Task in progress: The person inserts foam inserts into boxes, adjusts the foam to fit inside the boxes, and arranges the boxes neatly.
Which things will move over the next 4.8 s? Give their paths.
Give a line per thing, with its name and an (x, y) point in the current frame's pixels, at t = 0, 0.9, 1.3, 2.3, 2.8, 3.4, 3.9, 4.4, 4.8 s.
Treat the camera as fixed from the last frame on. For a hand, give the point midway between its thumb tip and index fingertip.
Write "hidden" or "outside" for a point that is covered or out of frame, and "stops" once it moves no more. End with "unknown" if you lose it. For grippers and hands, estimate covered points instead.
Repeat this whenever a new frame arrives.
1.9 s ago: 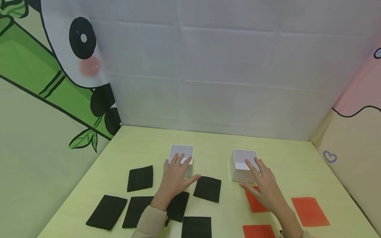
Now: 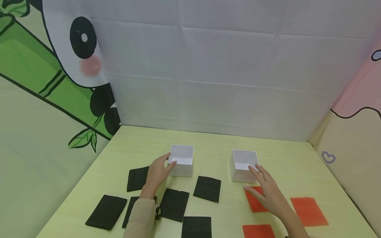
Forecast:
right hand: (241, 176) (252, 185) (254, 191) (254, 198) (254, 199) (255, 198) (257, 196) (258, 192) (257, 188)

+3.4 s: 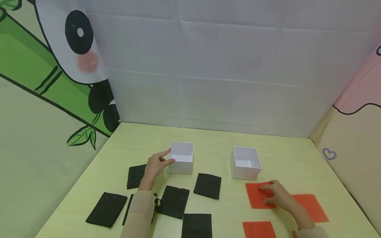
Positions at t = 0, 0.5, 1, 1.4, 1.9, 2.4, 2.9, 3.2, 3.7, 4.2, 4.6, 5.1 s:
orange foam square: (260, 196) (261, 195) (263, 196) (260, 193) (253, 190) (246, 187) (239, 181) (235, 178) (227, 171) (220, 166) (214, 165) (207, 159)
right hand: (255, 196) (257, 193) (258, 190) (257, 186) (252, 184) (244, 182) (238, 177) (234, 173) (227, 166) (220, 162) (214, 161) (207, 155)

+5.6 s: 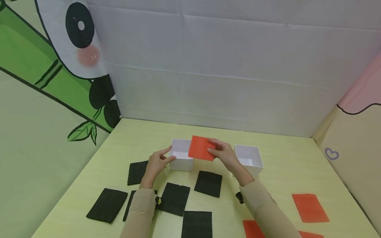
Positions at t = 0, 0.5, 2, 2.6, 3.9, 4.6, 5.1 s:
orange foam square: (202, 148) (193, 144) (182, 147) (183, 149) stops
right hand: (202, 145) (195, 140) (183, 141) (182, 147) (181, 148) (188, 147) (195, 149)

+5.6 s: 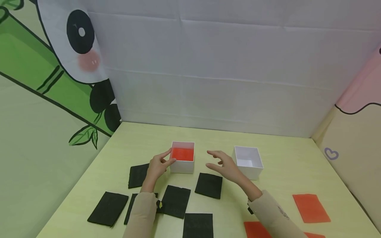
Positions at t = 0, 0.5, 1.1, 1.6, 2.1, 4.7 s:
right hand: (201, 158) (207, 171) (218, 184) (229, 196) (239, 206) (254, 228)

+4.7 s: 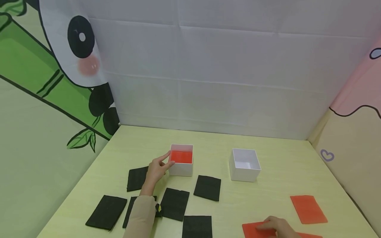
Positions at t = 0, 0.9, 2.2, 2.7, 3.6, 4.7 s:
orange foam square: (257, 231) (252, 213) (221, 184) (212, 175) (197, 156) (181, 149)
right hand: (252, 230) (248, 203) (221, 176) (213, 168) (199, 151) (182, 143)

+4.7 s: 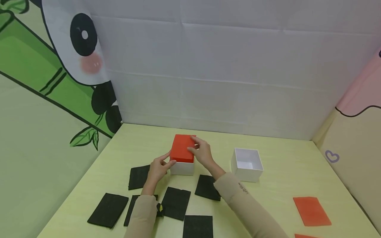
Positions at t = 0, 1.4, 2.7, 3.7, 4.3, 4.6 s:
right hand: (184, 142) (182, 150) (181, 156) (173, 155) (170, 160) (171, 159)

